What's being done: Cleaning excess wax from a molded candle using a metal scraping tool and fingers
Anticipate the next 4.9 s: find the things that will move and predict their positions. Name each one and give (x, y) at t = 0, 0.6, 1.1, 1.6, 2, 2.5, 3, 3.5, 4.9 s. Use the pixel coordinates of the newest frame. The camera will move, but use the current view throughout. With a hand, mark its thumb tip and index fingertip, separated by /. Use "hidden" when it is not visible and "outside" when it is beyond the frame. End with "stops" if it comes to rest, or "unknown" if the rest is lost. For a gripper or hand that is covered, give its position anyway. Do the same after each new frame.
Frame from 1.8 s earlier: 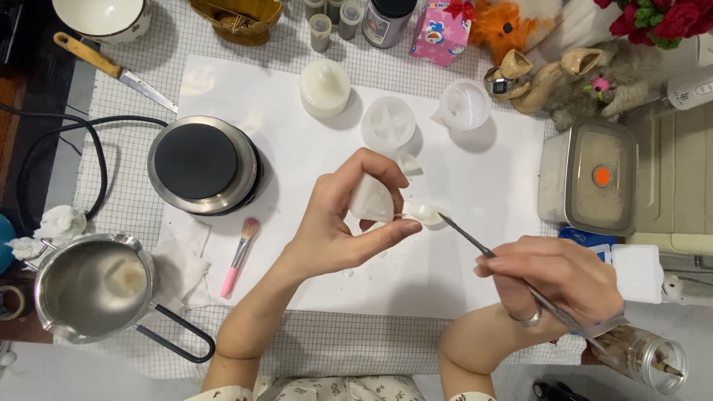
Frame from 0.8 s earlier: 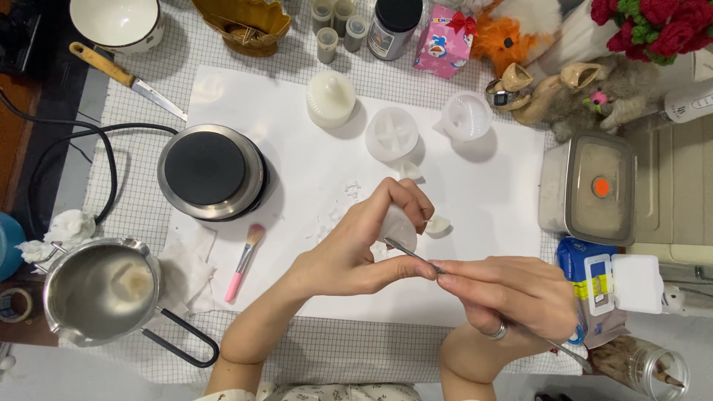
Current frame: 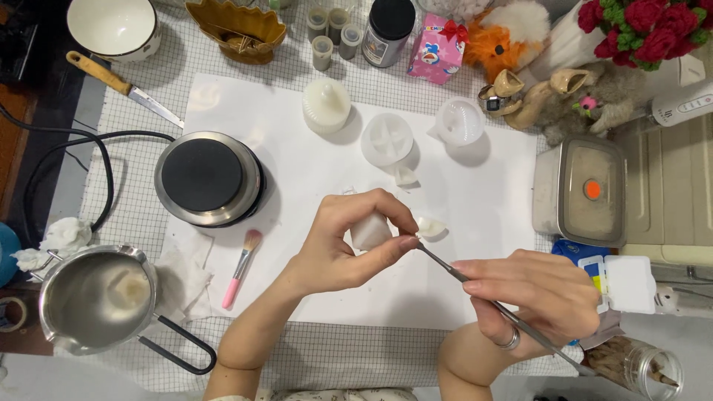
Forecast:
white wedge-shaped wax candle piece: (370, 231) (379, 229) (376, 223) (395, 225) (418, 233) (402, 237) (400, 256) (396, 262) (392, 273)
long metal scraping tool: (501, 310) (532, 285) (555, 295) (555, 270) (565, 272) (552, 302) (534, 323) (528, 325) (470, 335)
left hand: (415, 236)/(410, 233) (418, 260)/(415, 216) (418, 271)/(416, 195) (428, 260)/(431, 190) (429, 254)/(427, 222) (433, 251)/(430, 239) (440, 284)/(421, 256) (432, 280)/(415, 262) (425, 292)/(414, 276)
right hand: (477, 295)/(471, 284) (529, 292)/(527, 275) (579, 310)/(538, 285) (517, 242)/(532, 238) (531, 272)/(517, 253) (506, 289)/(517, 285) (504, 302)/(510, 307) (489, 324)/(498, 308) (468, 367)/(485, 342)

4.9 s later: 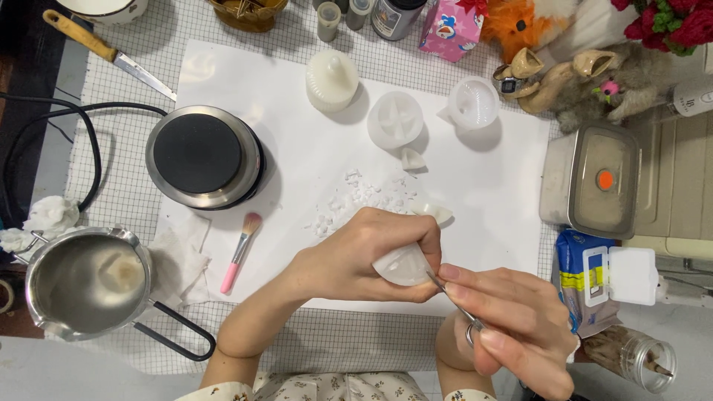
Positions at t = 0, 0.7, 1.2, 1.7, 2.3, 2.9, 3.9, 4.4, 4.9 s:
white wedge-shaped wax candle piece: (403, 265) (404, 270) (405, 274) (407, 276) (411, 279) (414, 277) (413, 257) (426, 211) (422, 238)
long metal scraping tool: (488, 334) (486, 338) (485, 340) (488, 341) (493, 340) (498, 336) (515, 314) (566, 318) (579, 301)
left hand: (439, 287)/(427, 268) (439, 291)/(428, 273) (439, 294)/(432, 276) (440, 297)/(433, 281) (446, 297)/(437, 280) (448, 294)/(439, 275) (448, 272)/(429, 255) (443, 241)/(460, 176) (459, 261)/(451, 233)
right hand: (486, 368)/(503, 341) (477, 371)/(494, 346) (473, 368)/(490, 346) (474, 369)/(491, 341) (482, 366)/(495, 334) (491, 355)/(497, 326) (482, 318)/(492, 290) (563, 316)/(540, 292) (569, 284)/(543, 277)

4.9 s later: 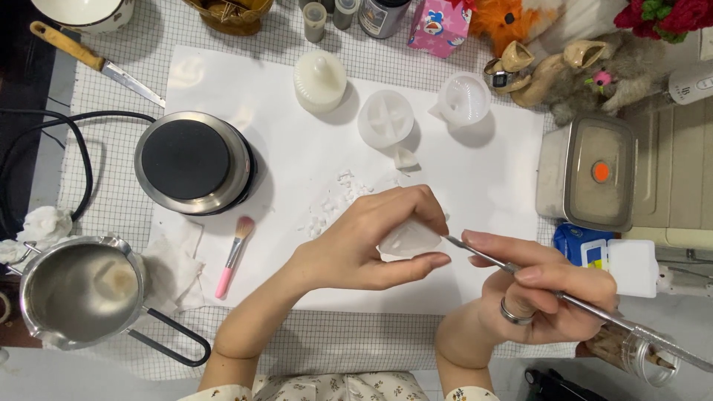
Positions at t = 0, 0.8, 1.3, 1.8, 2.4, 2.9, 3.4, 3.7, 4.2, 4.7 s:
white wedge-shaped wax candle piece: (409, 238) (400, 264) (398, 277) (399, 281) (400, 279) (397, 281) (396, 280) (390, 287) stops
long metal scraping tool: (568, 299) (521, 335) (495, 348) (486, 353) (476, 352) (464, 356) (455, 354) (454, 360) (452, 357) (447, 357)
left hand: (446, 260)/(438, 233) (444, 283)/(428, 264) (439, 298)/(426, 283) (438, 310)/(427, 290) (437, 302)/(426, 282) (431, 308)/(425, 285) (432, 304)/(424, 283) (428, 316)/(418, 298) (428, 312)/(420, 293) (428, 318)/(417, 297)
right hand: (557, 281)/(532, 275) (508, 342)/(508, 324) (498, 386)/(502, 347) (486, 387)/(485, 354) (466, 389)/(475, 347) (453, 389)/(462, 350) (447, 388)/(452, 349) (456, 390)/(451, 360) (446, 386)/(450, 352) (444, 394)/(446, 356)

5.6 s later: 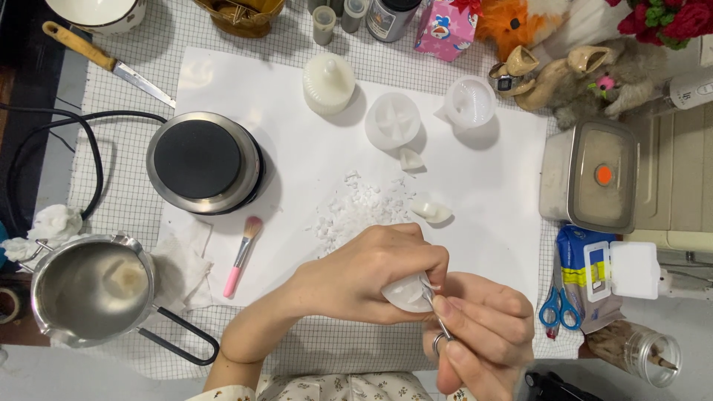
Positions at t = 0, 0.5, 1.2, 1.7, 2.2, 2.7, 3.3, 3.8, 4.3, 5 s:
white wedge-shaped wax candle piece: (408, 292) (410, 290) (409, 268) (410, 267) (410, 269) (410, 269) (411, 273) (413, 276) (414, 289) (413, 260)
long metal scraping tool: (458, 352) (455, 351) (436, 349) (519, 321) (483, 329) (523, 328) (509, 335) (521, 332) (531, 331) (549, 333)
left hand: (442, 307)/(430, 290) (444, 305)/(430, 283) (448, 281)/(422, 266) (464, 298)/(428, 269) (452, 290)/(430, 272) (459, 290)/(431, 271) (456, 288)/(428, 274) (454, 287)/(428, 273) (449, 291)/(424, 286) (363, 207)/(392, 218)
right hand: (448, 385)/(455, 349) (439, 384)/(448, 346) (417, 376)/(420, 343) (513, 343)/(517, 311) (477, 358)/(475, 322) (517, 348)/(509, 318) (512, 367)/(505, 329) (524, 364)/(514, 322) (518, 346)/(501, 310) (537, 346)/(513, 310)

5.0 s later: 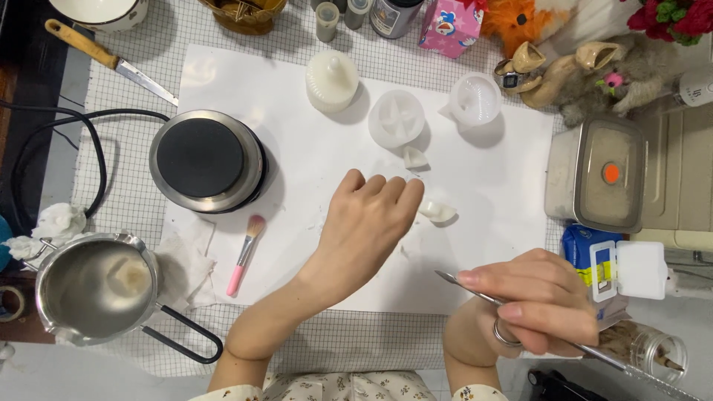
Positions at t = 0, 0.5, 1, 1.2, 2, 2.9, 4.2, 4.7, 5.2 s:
white wedge-shaped wax candle piece: (415, 260) (415, 238) (405, 267) (402, 269) (402, 274) (400, 288) (403, 295) (407, 294) (416, 221)
long metal scraping tool: (554, 335) (572, 309) (563, 307) (556, 312) (540, 329) (522, 337) (543, 330) (542, 334) (504, 313)
left hand: (365, 206)/(394, 217) (452, 262)/(446, 234) (459, 294)/(424, 265) (447, 283)/(421, 267) (448, 288)/(427, 274) (447, 307)/(423, 292) (443, 273)/(413, 284) (445, 263)/(413, 281) (452, 196)/(415, 206)
right hand: (542, 349)/(517, 312) (570, 311)/(562, 295) (558, 314)/(552, 300) (541, 332)/(533, 300) (525, 342)/(515, 318) (521, 368)/(508, 330) (521, 354)/(494, 322) (520, 356)/(490, 323) (460, 282)/(460, 267)

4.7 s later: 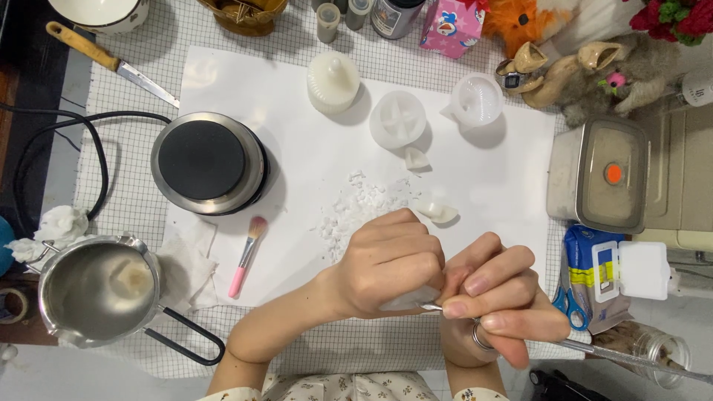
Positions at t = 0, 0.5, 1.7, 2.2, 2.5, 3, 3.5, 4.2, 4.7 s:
white wedge-shaped wax candle piece: (410, 299) (419, 224) (415, 212) (417, 216) (420, 222) (421, 223) (420, 232) (425, 241) (431, 235)
long metal scraping tool: (546, 339) (508, 317) (479, 311) (480, 312) (479, 312) (477, 307) (475, 308) (480, 316) (486, 308)
left hand: (449, 267)/(416, 285) (455, 199)/(418, 209) (446, 236)/(442, 193) (452, 278)/(439, 201) (454, 272)/(439, 209) (454, 262)/(434, 208) (452, 259)/(442, 216) (456, 265)/(447, 230) (458, 258)/(442, 217)
right hand: (524, 361)/(494, 327) (463, 286)/(463, 270) (464, 330)/(463, 292) (459, 333)/(463, 297) (462, 337)/(464, 302) (458, 325)/(463, 294) (460, 330)/(458, 294) (466, 330)/(466, 299) (472, 320)/(466, 287)

